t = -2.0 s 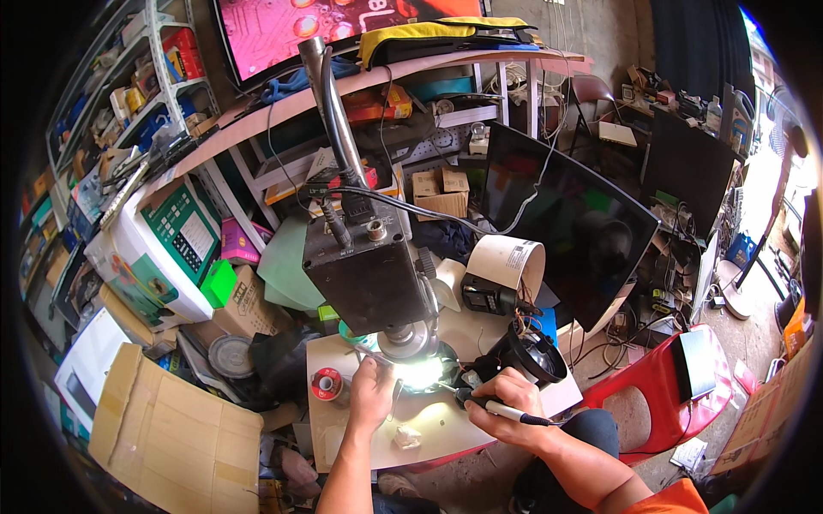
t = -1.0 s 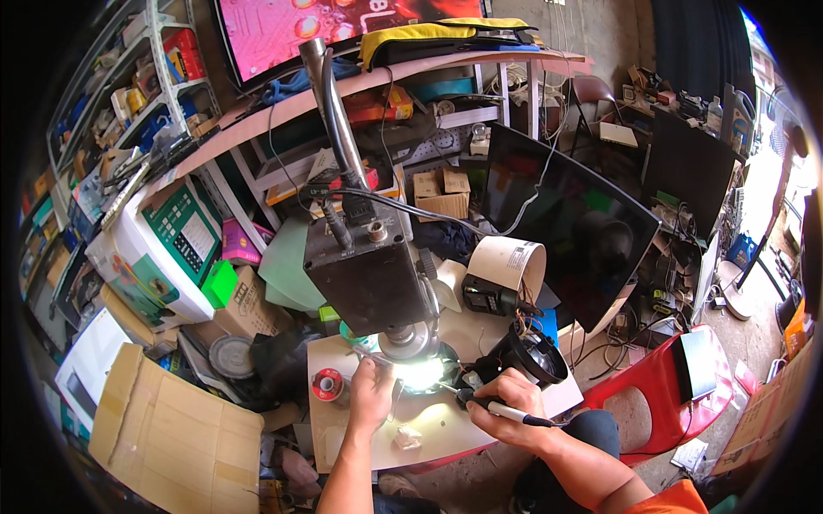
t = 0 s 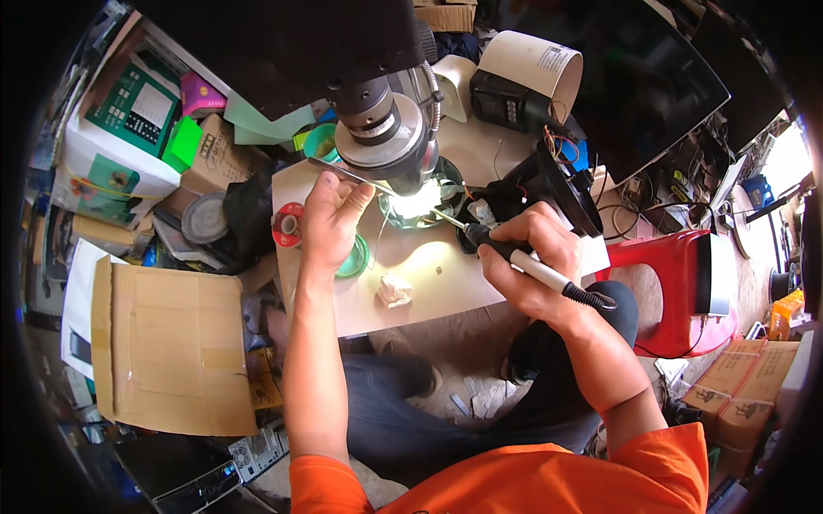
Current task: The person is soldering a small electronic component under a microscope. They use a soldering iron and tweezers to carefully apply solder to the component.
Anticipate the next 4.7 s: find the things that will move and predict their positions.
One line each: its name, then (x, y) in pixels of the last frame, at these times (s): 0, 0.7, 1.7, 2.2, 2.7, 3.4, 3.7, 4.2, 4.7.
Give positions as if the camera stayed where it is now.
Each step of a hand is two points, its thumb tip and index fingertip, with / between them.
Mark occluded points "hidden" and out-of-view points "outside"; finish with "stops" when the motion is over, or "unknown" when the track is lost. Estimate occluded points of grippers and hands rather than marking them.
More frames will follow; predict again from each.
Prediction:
right hand: (493, 250)/(505, 243) (494, 244)/(507, 228) (484, 239)/(495, 225) stops

